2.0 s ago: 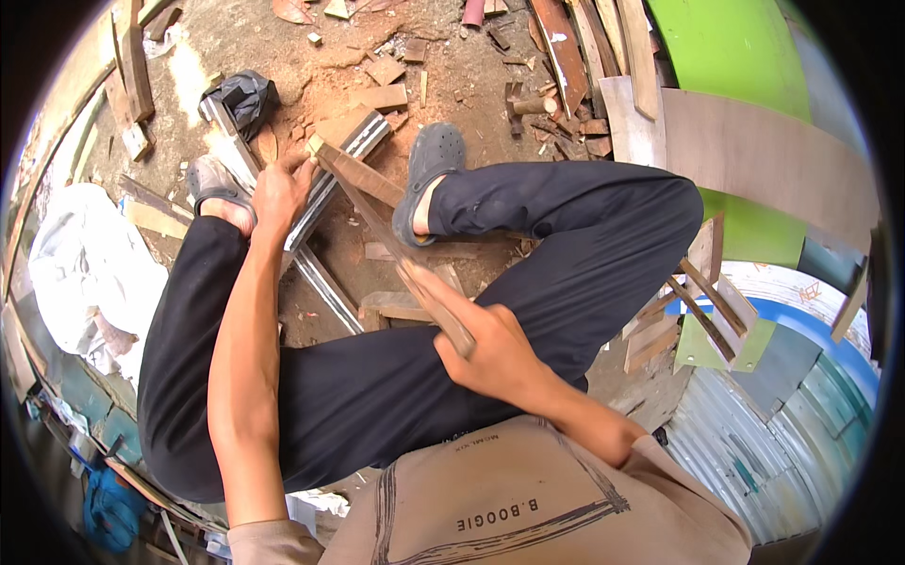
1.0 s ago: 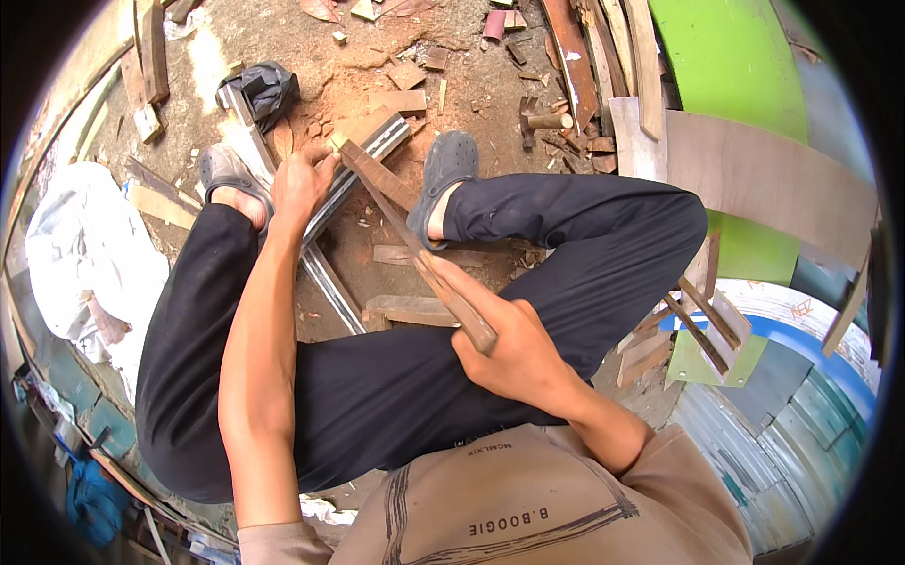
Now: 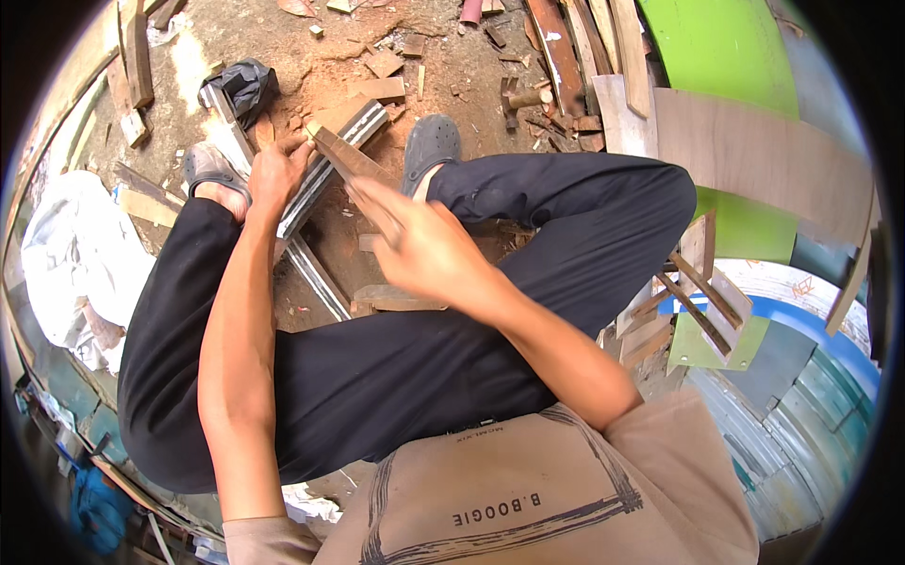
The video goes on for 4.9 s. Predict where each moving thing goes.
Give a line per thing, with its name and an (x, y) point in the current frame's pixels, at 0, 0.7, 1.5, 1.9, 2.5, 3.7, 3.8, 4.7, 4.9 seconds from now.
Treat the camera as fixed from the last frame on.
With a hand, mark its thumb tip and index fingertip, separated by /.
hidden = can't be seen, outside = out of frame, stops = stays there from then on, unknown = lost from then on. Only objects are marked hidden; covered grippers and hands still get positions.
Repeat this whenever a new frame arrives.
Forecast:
hand saw with wooden handle: (353, 189) (393, 236) (336, 168) (331, 171) (402, 237) (339, 186) (386, 234) (381, 232) (329, 164)
right hand: (387, 244)/(368, 187) (427, 316)/(409, 237) (365, 235)/(350, 178) (357, 223)/(345, 172) (435, 308)/(407, 230) (369, 237)/(352, 184) (439, 310)/(402, 233) (420, 305)/(388, 225) (350, 206)/(339, 162)

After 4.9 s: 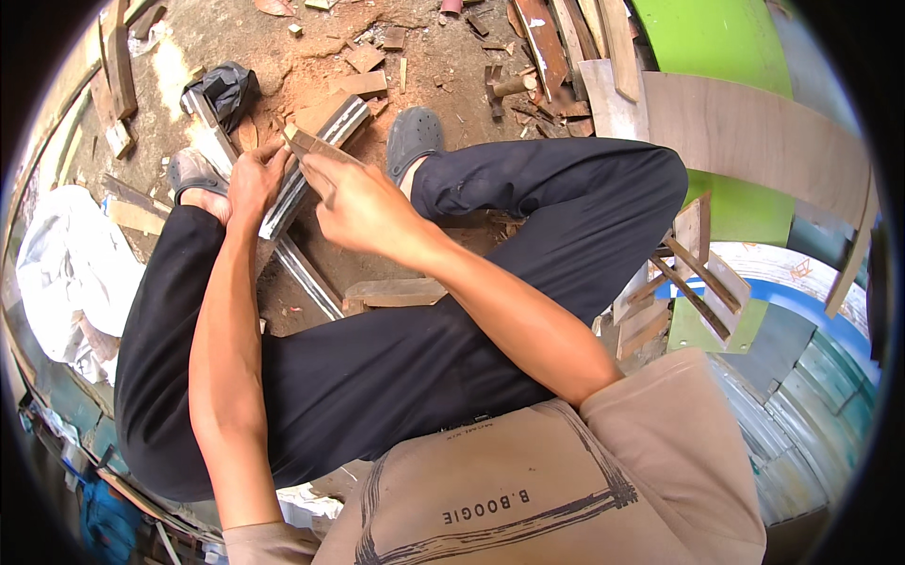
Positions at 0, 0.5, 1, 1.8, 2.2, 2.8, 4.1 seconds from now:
hand saw with wooden handle: (305, 164) (305, 164) (308, 168) (424, 263) (502, 232) (496, 206) (501, 189)
brown wooden plank with cut end: (331, 151) (319, 143) (318, 143) (341, 163) (337, 161) (346, 173) (339, 166)
left hand: (288, 147)/(279, 147) (295, 146)/(288, 144) (294, 148)/(288, 146) (288, 147)/(278, 144) (288, 123)/(278, 125) (315, 140)/(294, 142) (245, 80)/(316, 71)
right hand: (328, 204)/(316, 160) (335, 209)/(320, 159) (342, 213)/(325, 162) (487, 334)/(448, 261) (544, 297)/(530, 233) (533, 280)/(525, 220) (540, 273)/(535, 211)

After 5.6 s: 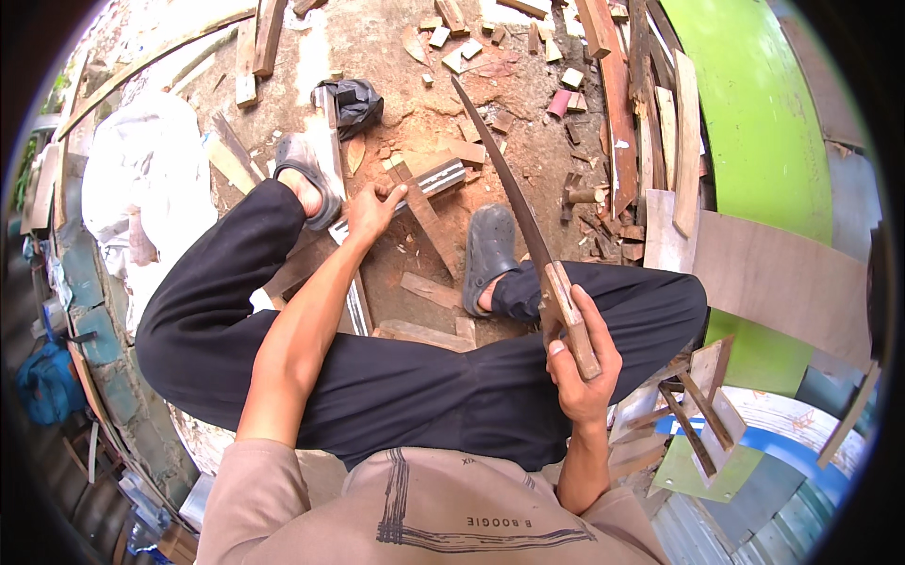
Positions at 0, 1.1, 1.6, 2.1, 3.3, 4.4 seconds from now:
hand saw with wooden handle: (549, 267) (481, 297) (475, 302) (441, 244) (454, 249) (429, 211)
left hand: (407, 188)/(383, 197) (407, 179)/(398, 159) (404, 175)/(395, 162) (402, 172)/(393, 162) (390, 173)/(383, 164) (389, 175)/(382, 167)
right hand: (557, 346)/(571, 295) (502, 367)/(506, 310) (491, 375)/(500, 313) (433, 302)/(456, 245) (438, 310)/(445, 262) (419, 252)/(429, 216)

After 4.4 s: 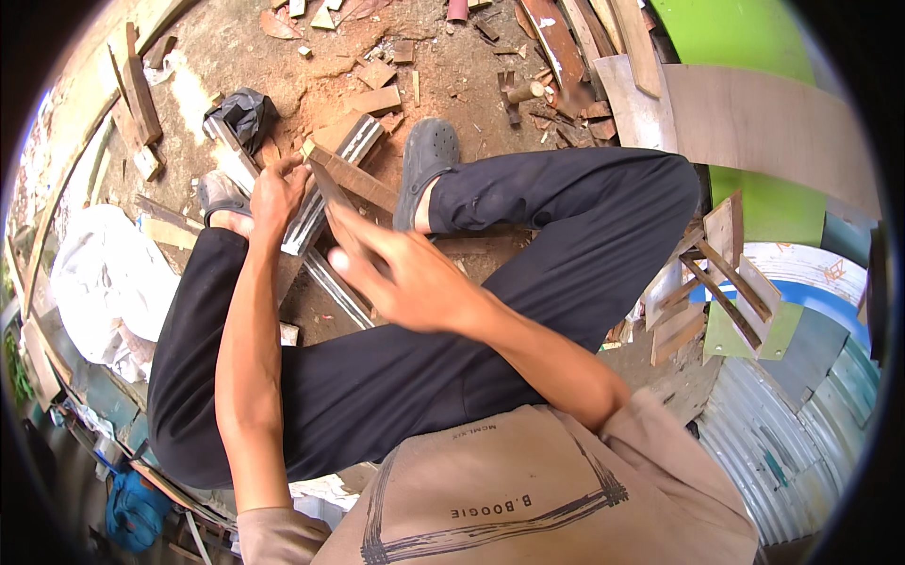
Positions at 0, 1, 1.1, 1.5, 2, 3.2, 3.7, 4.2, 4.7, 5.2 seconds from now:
hand saw with wooden handle: (337, 205) (353, 225) (323, 187) (320, 186) (325, 201) (372, 268) (374, 262) (338, 203) (332, 212) (377, 276)
right hand: (342, 258)/(343, 206) (380, 293)/(369, 234) (329, 225)/(334, 183) (323, 220)/(331, 187) (335, 248)/(342, 209) (377, 313)/(368, 252) (398, 329)/(386, 260) (351, 266)/(352, 218) (339, 281)/(349, 227) (395, 349)/(382, 274)

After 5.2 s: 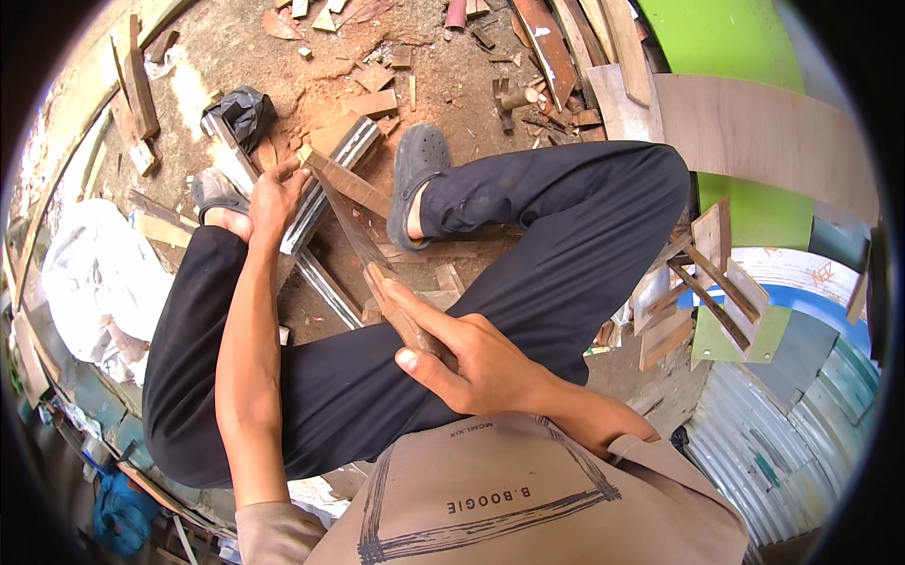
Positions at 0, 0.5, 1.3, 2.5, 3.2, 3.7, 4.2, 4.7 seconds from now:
hand saw with wooden handle: (375, 268) (460, 297) (493, 207) (478, 198) (465, 100) (449, 115) (478, 93) (486, 87)
brown wooden plank with cut end: (351, 185) (349, 183) (349, 192) (361, 194) (374, 202) (413, 229) (414, 184) (335, 181)
left hand: (304, 172)/(292, 165) (307, 170)/(296, 162) (292, 180)/(292, 175) (301, 121)/(356, 125) (380, 107)/(414, 136) (449, 143)/(457, 176) (450, 222)/(413, 151) (347, 198)/(336, 148)
right hand: (392, 339)/(379, 267) (518, 377)/(498, 301) (544, 264)/(522, 216) (529, 269)/(513, 208) (466, 160)/(474, 120) (465, 156)/(464, 119) (492, 117)/(486, 99) (479, 127)/(487, 106)

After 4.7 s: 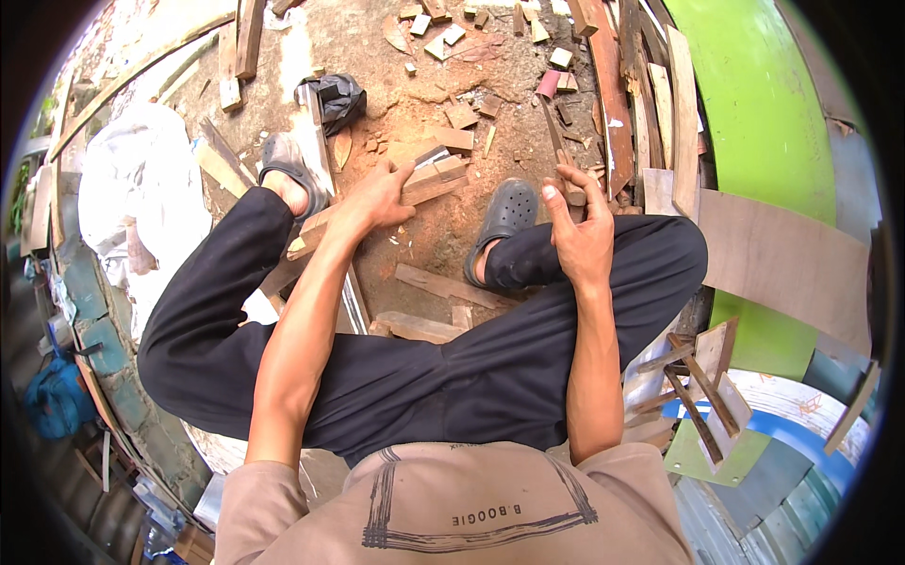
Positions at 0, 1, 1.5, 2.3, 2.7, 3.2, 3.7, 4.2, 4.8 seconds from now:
hand saw with wooden handle: (563, 158) (534, 170) (533, 177) (510, 182) (495, 173) (448, 218) (451, 221) (451, 226) (446, 230)
brown wooden plank with cut end: (402, 192) (375, 179) (348, 158) (383, 175) (393, 169) stops
left hand: (407, 211)/(412, 164) (392, 188)/(386, 148) (371, 169)/(366, 127) (396, 189)/(384, 154) (400, 185)/(387, 153) (398, 187)/(385, 154) (395, 189)/(382, 154) (398, 190)/(384, 155) (403, 191)/(385, 155)
right hand: (547, 190)/(558, 174) (528, 210)/(535, 189) (520, 204)/(526, 180) (502, 215)/(510, 189) (500, 228)/(520, 177) (455, 287)/(479, 228) (465, 297)/(480, 234) (466, 301)/(477, 239) (461, 303)/(471, 240)

